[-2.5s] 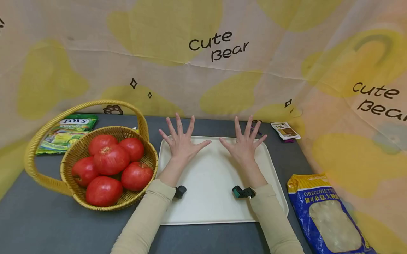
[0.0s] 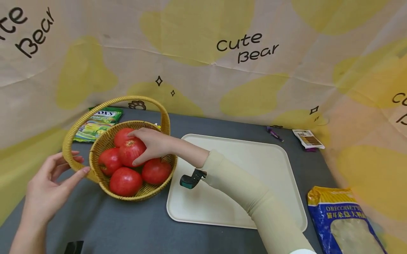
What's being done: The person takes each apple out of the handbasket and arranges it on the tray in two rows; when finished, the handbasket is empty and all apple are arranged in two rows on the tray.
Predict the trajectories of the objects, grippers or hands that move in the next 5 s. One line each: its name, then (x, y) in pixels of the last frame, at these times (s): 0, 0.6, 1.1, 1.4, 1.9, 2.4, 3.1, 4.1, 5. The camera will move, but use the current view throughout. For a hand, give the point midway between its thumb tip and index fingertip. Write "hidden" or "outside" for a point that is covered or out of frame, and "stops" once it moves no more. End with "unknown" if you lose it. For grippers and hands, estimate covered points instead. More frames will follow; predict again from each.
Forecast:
red apple: (132, 152) (132, 153) (148, 144) (173, 140) (195, 140) (195, 143) stops
right hand: (127, 149) (126, 152) (143, 143) (166, 136) (192, 136) (191, 138) (196, 143) (151, 166) (150, 170)

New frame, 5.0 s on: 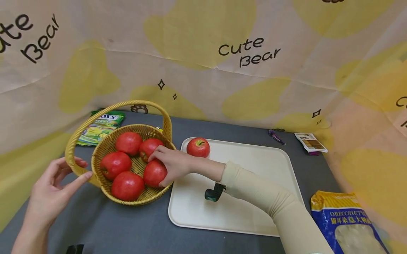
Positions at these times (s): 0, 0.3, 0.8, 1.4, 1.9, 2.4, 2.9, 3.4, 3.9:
red apple: (156, 174) (157, 171) (186, 151) (232, 151) (234, 153) (232, 155) (233, 154) (239, 154) (239, 154)
right hand: (152, 173) (152, 171) (182, 150) (226, 150) (228, 153) (226, 155) (227, 152) (202, 148) (144, 168)

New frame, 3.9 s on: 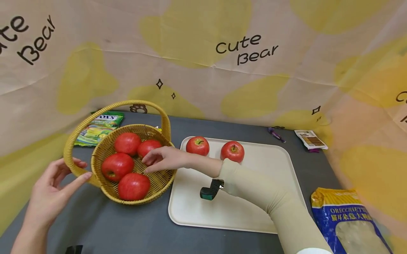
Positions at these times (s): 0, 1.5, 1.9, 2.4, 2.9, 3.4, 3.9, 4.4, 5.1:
red apple: (134, 186) (172, 159) (214, 163) (252, 168) (271, 157) stops
right hand: (143, 168) (169, 155) (210, 159) (248, 164) (265, 153) (263, 157) (261, 152) (232, 146) (161, 153)

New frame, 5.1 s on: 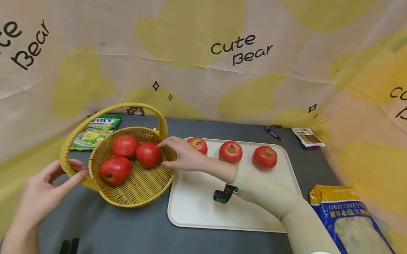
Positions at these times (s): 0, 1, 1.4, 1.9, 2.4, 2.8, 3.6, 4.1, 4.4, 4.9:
red apple: (149, 155) (146, 156) (150, 159) (180, 170) (194, 189) stops
right hand: (158, 155) (140, 159) (144, 160) (175, 168) (188, 189) (189, 191) (185, 182) (158, 167) (130, 165) (105, 171)

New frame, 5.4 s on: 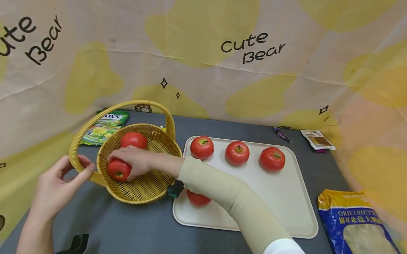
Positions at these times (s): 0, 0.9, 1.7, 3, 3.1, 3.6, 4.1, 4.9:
red apple: (120, 169) (164, 163) (236, 182) (243, 192) stops
right hand: (115, 172) (160, 158) (231, 177) (230, 181) (225, 176) (164, 148) (136, 137) (130, 143)

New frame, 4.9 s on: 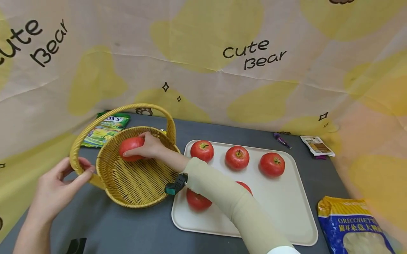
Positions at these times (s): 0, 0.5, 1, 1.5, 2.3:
red apple: (133, 149) (146, 163) (203, 167) (251, 175) (277, 198)
right hand: (130, 145) (145, 158) (202, 162) (248, 172) (272, 196)

